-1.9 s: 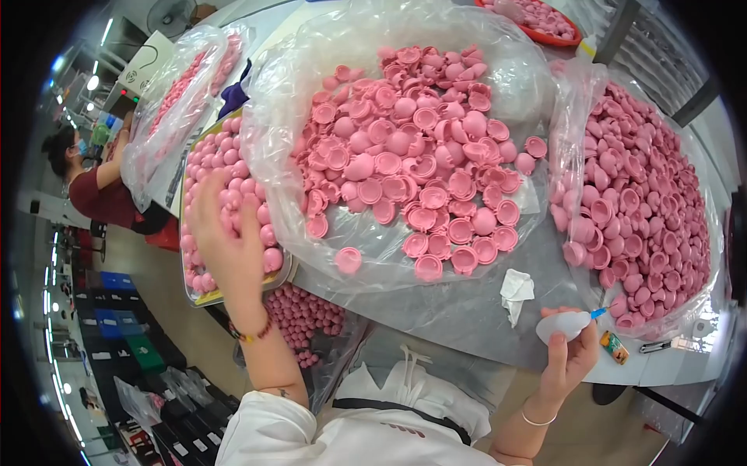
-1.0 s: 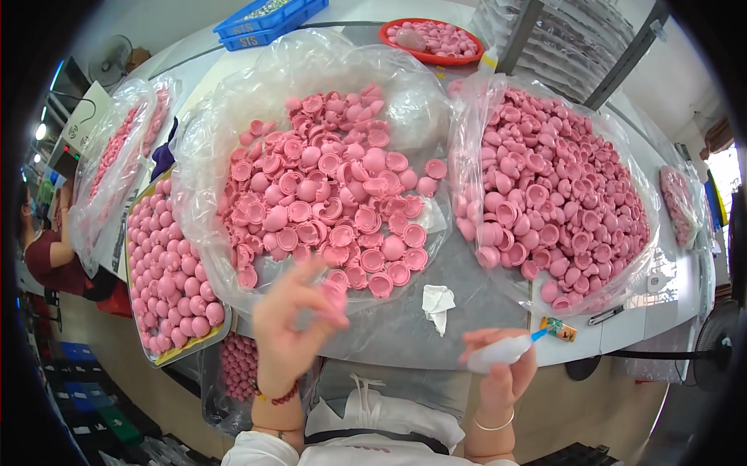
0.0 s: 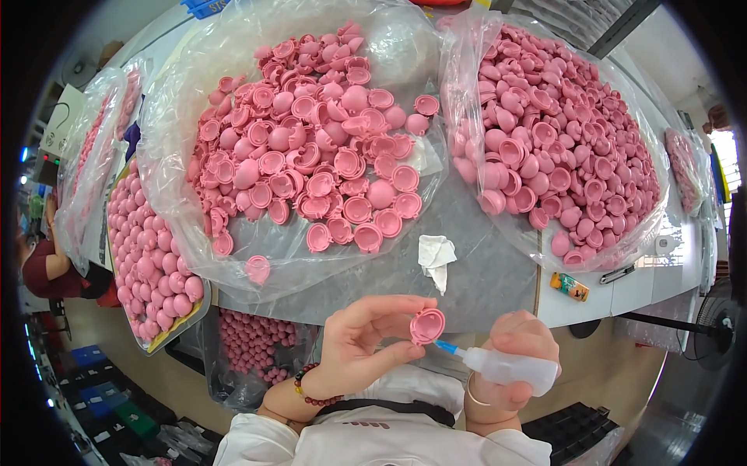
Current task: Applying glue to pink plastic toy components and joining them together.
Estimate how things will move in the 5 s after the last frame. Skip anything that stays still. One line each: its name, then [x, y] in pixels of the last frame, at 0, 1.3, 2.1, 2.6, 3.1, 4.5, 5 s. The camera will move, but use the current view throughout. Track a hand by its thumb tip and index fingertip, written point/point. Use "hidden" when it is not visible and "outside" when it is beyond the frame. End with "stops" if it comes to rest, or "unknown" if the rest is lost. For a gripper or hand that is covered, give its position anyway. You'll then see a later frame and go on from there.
white glue bottle with blue nozzle: [509, 368] [524, 352] [483, 247] [483, 247] [483, 247] [483, 247] [505, 276]
pink plastic half shell: [427, 325] [419, 324] [418, 339] [413, 331] [423, 330] [427, 325] [388, 322]
pink plastic dome cap: hidden hidden [558, 246] [531, 264] [488, 289] [433, 321] [386, 316]
left hand: [421, 357]/[416, 305] [405, 340]/[409, 316] [412, 370]/[407, 313] [406, 360]/[397, 307] [409, 355]/[413, 300] [426, 347]/[426, 300] [344, 316]/[407, 313]
right hand: [516, 411]/[497, 340] [527, 385]/[520, 318] [542, 249]/[557, 226] [532, 269]/[539, 258] [495, 300]/[501, 278] [489, 271]/[520, 235] [502, 282]/[509, 258]

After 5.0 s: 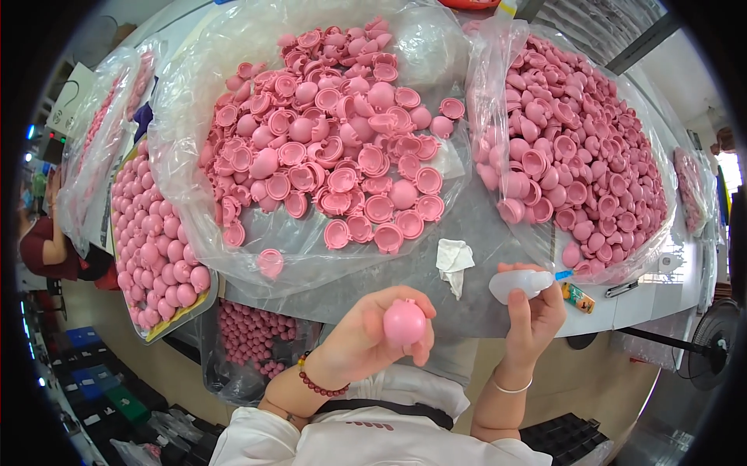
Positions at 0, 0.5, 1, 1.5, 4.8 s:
white glue bottle with blue nozzle: [521, 284] [513, 289] [511, 287] [510, 287] [505, 256]
pink plastic half shell: [403, 324] [422, 355] [420, 371] [423, 357] hidden
pink plastic dome cap: [405, 318] [423, 352] [421, 369] [424, 354] hidden
left hand: [365, 317]/[424, 316] [429, 386]/[433, 339] [434, 393]/[434, 357] [434, 379]/[433, 345] unknown
right hand: [516, 290]/[523, 267] [506, 293]/[513, 271] [501, 293]/[510, 270] [502, 293]/[510, 270] [562, 394]/[571, 375]

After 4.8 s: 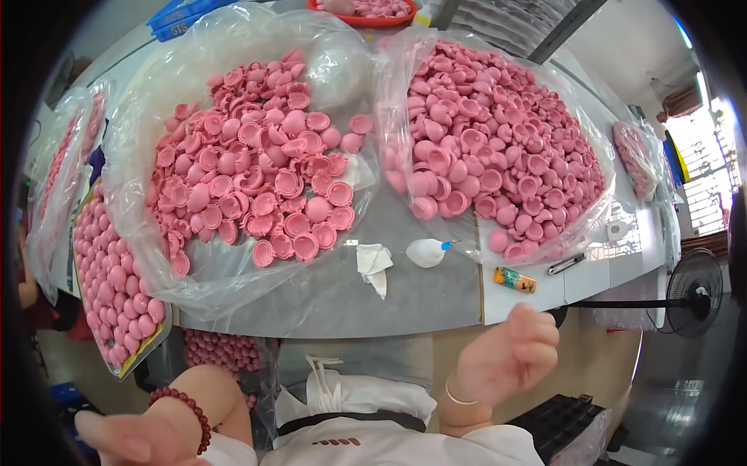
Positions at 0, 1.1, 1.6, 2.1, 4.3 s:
pink plastic half shell: hidden [301, 386] [144, 437] hidden hidden

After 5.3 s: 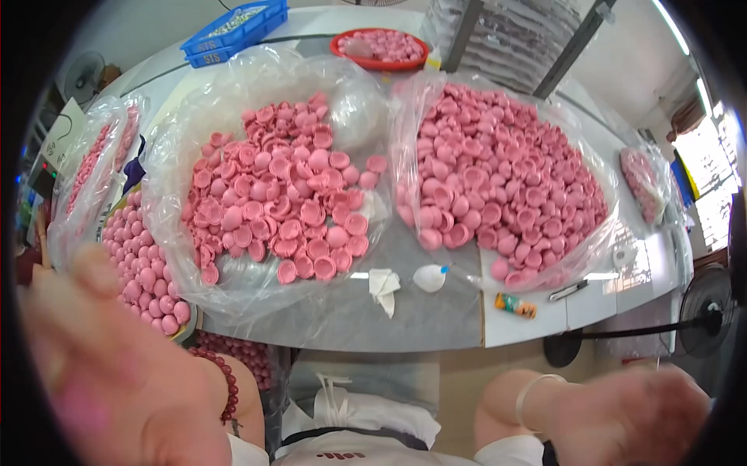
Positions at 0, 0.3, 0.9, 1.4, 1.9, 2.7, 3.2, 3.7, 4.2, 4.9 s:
white glue bottle with blue nozzle: [430, 277] [430, 277] [439, 322] [461, 351] [455, 355] [456, 353] [431, 269] stops
pink plastic half shell: hidden [336, 335] [396, 325] [389, 332] [391, 338] [387, 336] [375, 341] [377, 338] [374, 341] [388, 341]
pink plastic dome cap: hidden hidden hidden hidden hidden hidden hidden [517, 276] [456, 307] [401, 338]
right hand: [652, 434]/[657, 408] [448, 293]/[470, 269] [457, 345]/[439, 320] [470, 395]/[452, 340] [466, 396]/[442, 344] [466, 397]/[448, 333] [441, 286]/[459, 259] [506, 268]/[515, 244] [467, 316]/[472, 291] [400, 355]/[408, 323]

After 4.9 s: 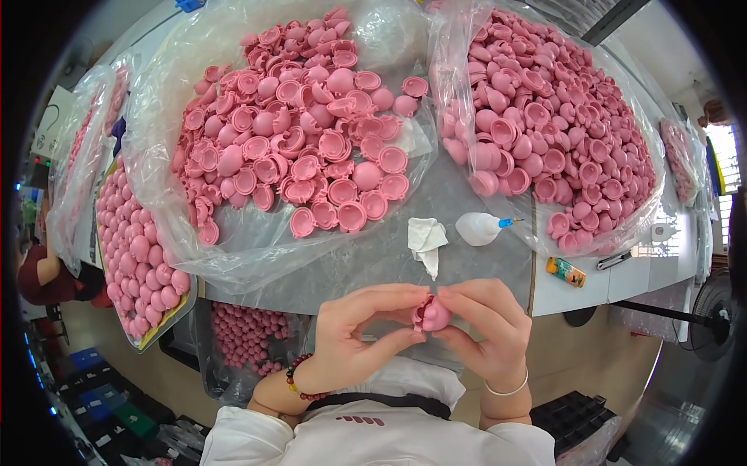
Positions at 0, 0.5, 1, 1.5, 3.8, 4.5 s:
pink plastic half shell: [421, 317] [431, 320] [429, 315] [420, 312] [127, 287] [132, 274]
pink plastic dome cap: [437, 313] [440, 319] [434, 315] [426, 309] [127, 284] [133, 271]
left hand: [416, 338]/[419, 296] [419, 333]/[427, 298] [428, 345]/[432, 298] [420, 332]/[421, 286] [136, 282]/[120, 272] [141, 270]/[123, 265]

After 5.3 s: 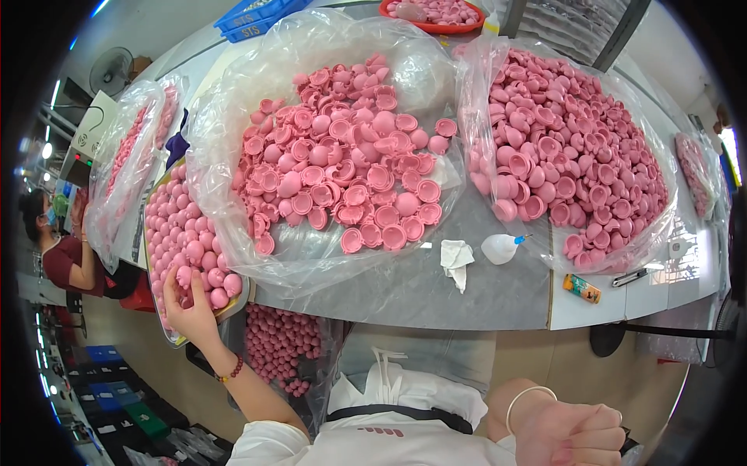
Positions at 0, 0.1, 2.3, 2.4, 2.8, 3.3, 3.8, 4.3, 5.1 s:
white glue bottle with blue nozzle: [500, 248] [500, 248] [500, 248] [500, 248] [500, 248] [500, 248] [533, 276] [482, 304] [545, 301]
pink plastic half shell: [351, 240] [351, 240] [351, 240] [351, 240] [351, 240] [351, 240] [330, 263] [445, 305] [513, 288]
left hand: [193, 273]/[177, 267] [195, 272]/[178, 265] [193, 273]/[176, 266] [195, 272]/[177, 266] [195, 269]/[177, 260] [309, 248]/[297, 235] [339, 264]/[335, 252] [441, 324]/[450, 280] [112, 391]/[67, 300]

